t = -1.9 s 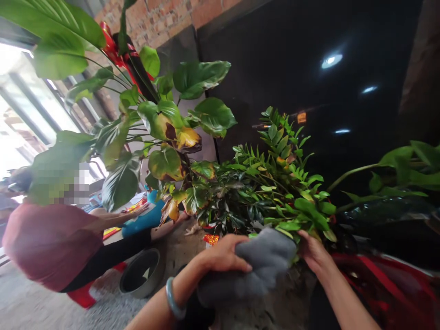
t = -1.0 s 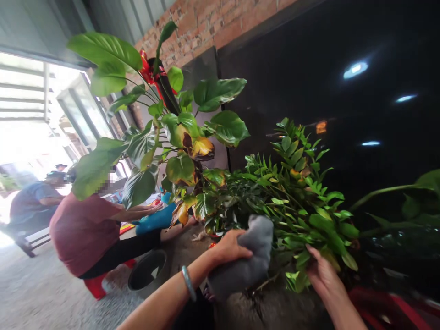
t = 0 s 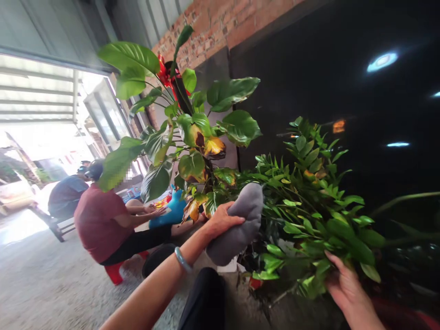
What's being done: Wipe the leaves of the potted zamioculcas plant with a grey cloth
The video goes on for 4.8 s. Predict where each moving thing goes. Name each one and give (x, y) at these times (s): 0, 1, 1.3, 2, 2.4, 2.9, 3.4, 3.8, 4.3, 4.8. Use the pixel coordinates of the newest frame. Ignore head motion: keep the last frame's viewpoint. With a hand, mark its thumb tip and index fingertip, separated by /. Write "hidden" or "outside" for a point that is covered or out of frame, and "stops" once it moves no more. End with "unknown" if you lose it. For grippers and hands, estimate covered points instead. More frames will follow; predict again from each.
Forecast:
grey cloth: (241, 224) (214, 210) (210, 237) (206, 216) (221, 269) (223, 277) (220, 247) (218, 228) (236, 219) (248, 206)
left hand: (246, 228)/(249, 219) (219, 212)/(218, 204) (213, 233)/(216, 223) (211, 214)/(210, 207) (222, 263)/(227, 252) (228, 266)/(232, 256) unknown
right hand: (321, 252)/(326, 247) (325, 254)/(329, 250) (326, 256)/(330, 251) (326, 254)/(330, 248) (328, 254)/(332, 250) (328, 255)/(332, 251) (330, 254)/(333, 249) (328, 254)/(332, 249) stops

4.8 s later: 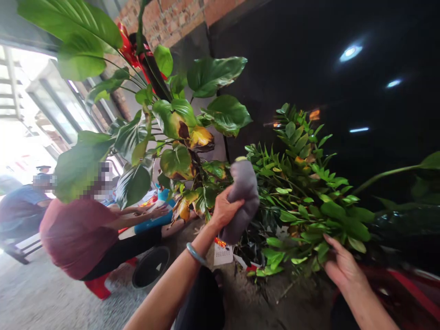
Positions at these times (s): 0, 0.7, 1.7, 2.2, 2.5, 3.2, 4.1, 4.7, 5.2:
grey cloth: (242, 200) (263, 255) (277, 258) (275, 246) (268, 208) (310, 204) (259, 202) (251, 208) (216, 210)
left hand: (244, 205)/(242, 192) (266, 246)/(268, 236) (279, 255)/(282, 241) (272, 243)/(274, 233) (273, 215)/(273, 198) (294, 221)/(299, 203) (251, 213)/(254, 197) (243, 221)/(248, 203) (215, 214)/(215, 199)
right hand: (319, 238)/(323, 233) (321, 239)/(326, 234) (311, 237)/(315, 238) (311, 236)/(314, 237) (310, 236)/(314, 237) (310, 236)/(315, 237) (314, 237)/(318, 236) stops

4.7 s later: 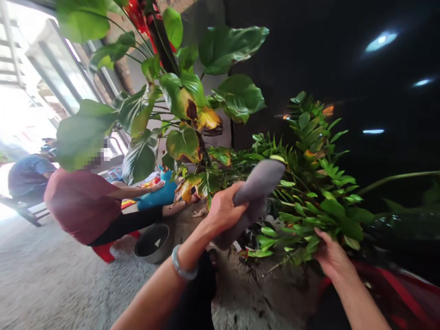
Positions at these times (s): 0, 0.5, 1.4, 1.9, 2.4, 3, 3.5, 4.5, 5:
grey cloth: (253, 196) (219, 194) (217, 255) (227, 250) (241, 245) (258, 239) (253, 247) (216, 227) (221, 217)
left hand: (244, 207)/(250, 191) (216, 198)/(217, 184) (221, 241)/(225, 234) (229, 238)/(233, 229) unknown

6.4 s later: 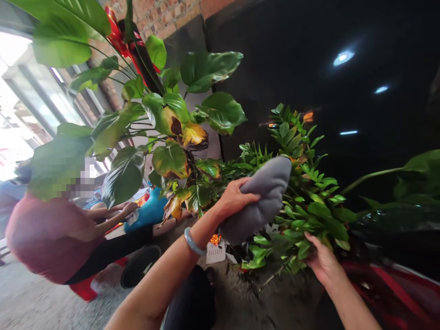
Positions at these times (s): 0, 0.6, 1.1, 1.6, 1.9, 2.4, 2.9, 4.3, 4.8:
grey cloth: (260, 200) (253, 197) (247, 199) (250, 222) (252, 263) (264, 264) (253, 257) (240, 271) (253, 274)
left hand: (260, 200)/(261, 188) (254, 201)/(255, 189) (249, 202)/(250, 192) (251, 222)/(255, 207) (256, 254)/(263, 242) (267, 257)/(272, 246) (254, 247)/(261, 236) (243, 257)/(245, 247) (233, 258)/(242, 253)
right hand: (301, 233)/(304, 232) (300, 234)/(304, 234) (301, 234)/(305, 235) (300, 235)/(305, 234) (298, 236)/(302, 237) (298, 236)/(302, 238) (297, 235)/(301, 236) (294, 253)/(290, 263) (254, 305)/(250, 267)

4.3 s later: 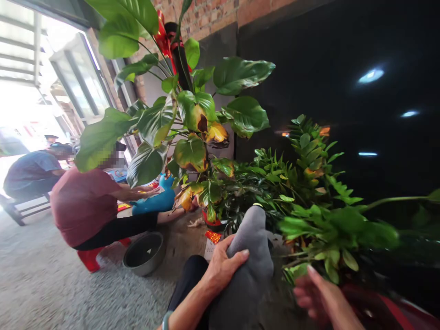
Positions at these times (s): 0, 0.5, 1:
grey cloth: (247, 266) (259, 272) (280, 262)
left hand: (253, 254)/(253, 246) (243, 252)/(248, 251) (225, 236)/(229, 235)
right hand: (301, 261)/(294, 271) (259, 298)/(255, 265) (271, 255)/(279, 251)

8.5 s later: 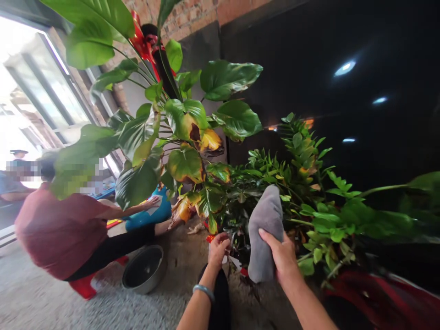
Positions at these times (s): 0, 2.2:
grey cloth: (265, 231) outside
left hand: (231, 238)/(227, 237) (268, 269)/(279, 265)
right hand: (260, 233)/(262, 230) (372, 327)/(355, 316)

